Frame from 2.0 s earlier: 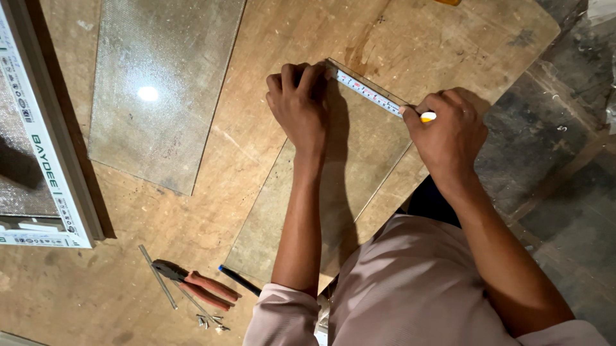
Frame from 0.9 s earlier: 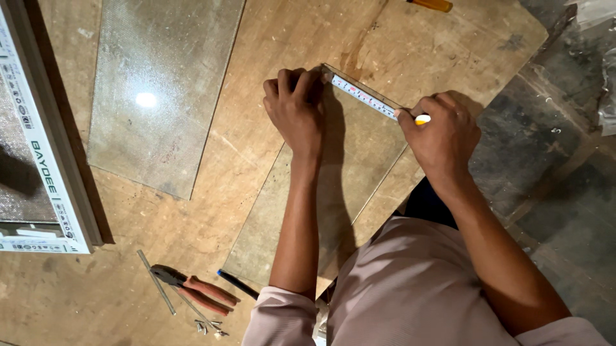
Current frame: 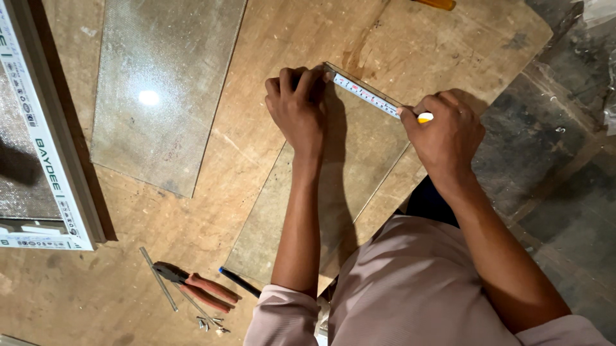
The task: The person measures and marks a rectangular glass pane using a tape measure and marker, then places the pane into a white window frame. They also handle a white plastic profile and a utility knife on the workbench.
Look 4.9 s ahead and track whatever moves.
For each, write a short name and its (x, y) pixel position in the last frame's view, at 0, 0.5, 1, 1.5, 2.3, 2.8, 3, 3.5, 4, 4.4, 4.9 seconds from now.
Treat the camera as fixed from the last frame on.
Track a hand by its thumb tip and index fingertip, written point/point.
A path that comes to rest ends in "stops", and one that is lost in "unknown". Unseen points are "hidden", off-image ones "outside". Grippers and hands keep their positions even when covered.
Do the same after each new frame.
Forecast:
yellow tape measure: (424, 119) (428, 117) (428, 127) (455, 144) (427, 186) (377, 311) (357, 339) (304, 287) (288, 294) (286, 287) (286, 287)
rectangular glass pane: (324, 186) (324, 186) (324, 186) (300, 225) (333, 181) (334, 156) stops
left hand: (326, 77)/(320, 67) (325, 79)/(321, 68) (326, 85)/(318, 79) (330, 187)/(291, 164) (359, 219)/(340, 204) (348, 320)/(354, 301) (327, 344)/(332, 330) (294, 293)/(301, 289) (288, 287)/(285, 295) (283, 282)/(281, 291) (281, 282)/(291, 290)
right hand: (403, 114)/(418, 116) (406, 110)/(421, 114) (405, 120)/(419, 122) (446, 129)/(446, 125) (412, 172)/(408, 177) (389, 286)/(372, 276) (372, 278)/(384, 276) (258, 262)/(254, 258) (228, 262)/(223, 264) (224, 265)/(224, 264) (223, 256)/(225, 253)

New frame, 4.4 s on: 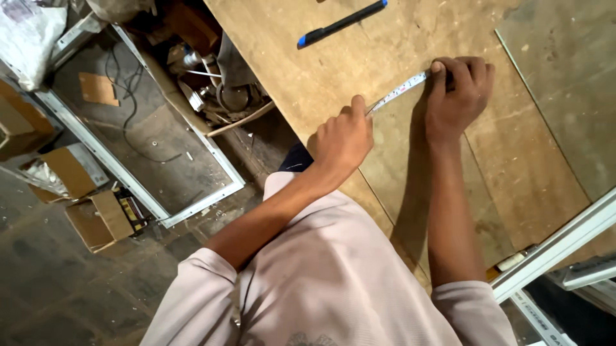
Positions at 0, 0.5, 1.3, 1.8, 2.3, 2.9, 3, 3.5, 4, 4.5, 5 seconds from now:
yellow tape measure: (362, 119) (361, 118) (358, 121) (357, 121) (353, 141) (345, 138) (347, 153) (356, 158) (336, 145) (353, 158) (344, 134)
black marker with blue ends: (343, 23) (343, 23) (343, 23) (343, 23) (343, 23) (343, 23) (343, 23) (343, 23) (343, 23) (337, 37) (486, 113)
black and blue marker cap: (311, 38) (311, 38) (311, 38) (311, 38) (311, 38) (311, 38) (311, 38) (311, 38) (311, 38) (314, 35) (479, 94)
left hand: (368, 117)/(355, 107) (369, 115)/(349, 118) (370, 114)/(349, 120) (367, 113)/(350, 121) (367, 117)/(356, 123) (356, 133)/(338, 128) (353, 134)/(336, 127) (355, 131)/(343, 137) (341, 122)/(335, 125) (362, 131)/(358, 125) (350, 130)/(344, 132)
right hand: (438, 63)/(438, 63) (444, 63)/(448, 69) (448, 62)/(451, 67) (447, 62)/(450, 67) (447, 63)/(448, 70) (450, 60)/(450, 65) (452, 59)/(453, 63) (444, 70)/(451, 75) (452, 99)/(457, 92) (357, 51)/(351, 35) (485, 102)/(478, 106)

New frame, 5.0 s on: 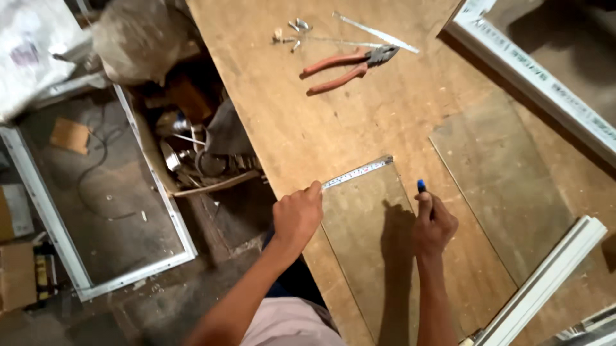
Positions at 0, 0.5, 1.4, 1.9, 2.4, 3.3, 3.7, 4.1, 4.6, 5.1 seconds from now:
yellow tape measure: (314, 197) (318, 197) (321, 199) (320, 197) (325, 192) (324, 178) (326, 181) stops
black marker with blue ends: (426, 204) (430, 211) (407, 172) (408, 170) (414, 170) (385, 203) (426, 165) (413, 165) stops
black and blue marker cap: (422, 188) (426, 194) hidden hidden hidden (395, 135) stops
left hand: (320, 194)/(314, 195) (324, 193)/(318, 193) (333, 195)/(325, 197) (336, 188)/(323, 190) (331, 178)/(326, 182) (331, 174)/(327, 179) (336, 177)/(330, 182) (336, 179)/(330, 180) (336, 179)/(331, 177) (335, 185)/(331, 181)
right hand: (426, 194)/(421, 196) (427, 197)/(429, 191) (399, 159)/(401, 158) (400, 160)/(401, 158) (407, 167)/(407, 161) (402, 203)/(398, 189) (426, 159)/(422, 154) (400, 148)/(406, 143) (405, 146)/(407, 145) (406, 150)/(405, 149)

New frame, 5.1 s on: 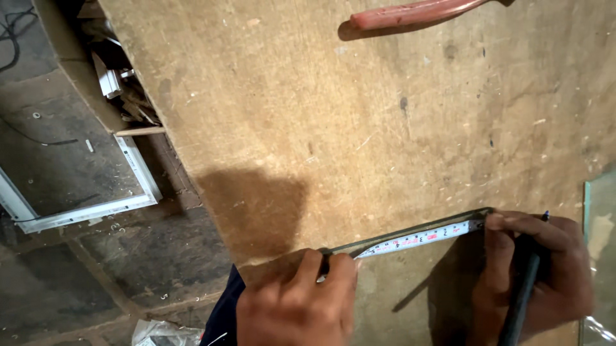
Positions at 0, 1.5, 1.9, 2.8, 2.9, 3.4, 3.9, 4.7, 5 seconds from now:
yellow tape measure: (325, 269) (333, 252) (334, 254) (331, 256) (332, 257) (332, 255) (333, 255) (332, 253) (329, 290)
black marker with blue ends: (525, 286) (527, 282) (484, 304) (422, 299) (421, 299) (421, 299) (432, 297) (535, 280) (553, 281)
left hand: (341, 278)/(335, 274) (346, 267)/(337, 263) (346, 272)/(341, 256) (344, 266)/(341, 257) (342, 268)/(340, 257) (343, 268)/(339, 257) (340, 274)/(339, 257) (344, 269)/(340, 257) (336, 250)/(322, 258)
right hand: (503, 229)/(503, 231) (497, 236)/(509, 240) (450, 270)/(478, 243) (389, 269)/(404, 263) (388, 268)/(402, 262) (392, 270)/(410, 266) (402, 266)/(419, 266) (508, 275)/(516, 246) (554, 241)/(532, 242)

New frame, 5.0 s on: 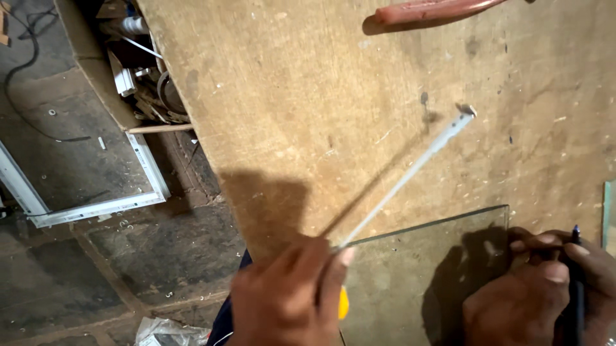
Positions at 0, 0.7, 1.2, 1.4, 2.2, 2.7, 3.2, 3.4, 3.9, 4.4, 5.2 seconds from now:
yellow tape measure: (337, 296) outside outside outside outside outside outside outside outside outside outside
rectangular glass pane: (424, 293) outside outside outside outside stops
black marker with blue ends: (577, 293) outside outside outside outside outside outside outside outside outside outside
left hand: (346, 254)/(331, 262) (325, 286)/(307, 265) outside outside outside outside outside outside outside outside outside
right hand: (578, 250)/(554, 251) (523, 308)/(522, 288) outside outside outside outside outside outside outside outside outside

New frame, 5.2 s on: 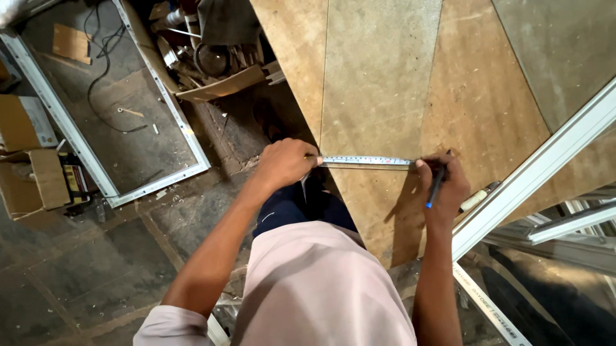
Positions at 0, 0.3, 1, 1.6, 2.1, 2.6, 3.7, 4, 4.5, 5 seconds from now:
yellow tape measure: (309, 159) (309, 160) (306, 161) (304, 172) (307, 165) (309, 161) (306, 165) (307, 161) (311, 146) (315, 74)
black marker with blue ends: (438, 182) (438, 181) (434, 181) (432, 194) (433, 190) (434, 186) (428, 192) (429, 190) (430, 171) (442, 89)
left hand: (317, 161)/(317, 158) (315, 162)/(314, 163) (317, 161)/(316, 161) (317, 170)/(317, 167) (317, 165)/(316, 161) (322, 162)/(319, 160) (318, 161)/(318, 157) (317, 159)/(316, 157) (316, 151)/(314, 149) (317, 80)/(315, 82)
right hand: (421, 161)/(430, 161) (423, 160)/(430, 159) (423, 157)/(430, 157) (429, 169)/(431, 169) (427, 170)/(431, 168) (427, 165)/(433, 164) (422, 163)/(430, 163) (423, 163)/(431, 161) (422, 153)/(428, 153) (439, 69)/(441, 68)

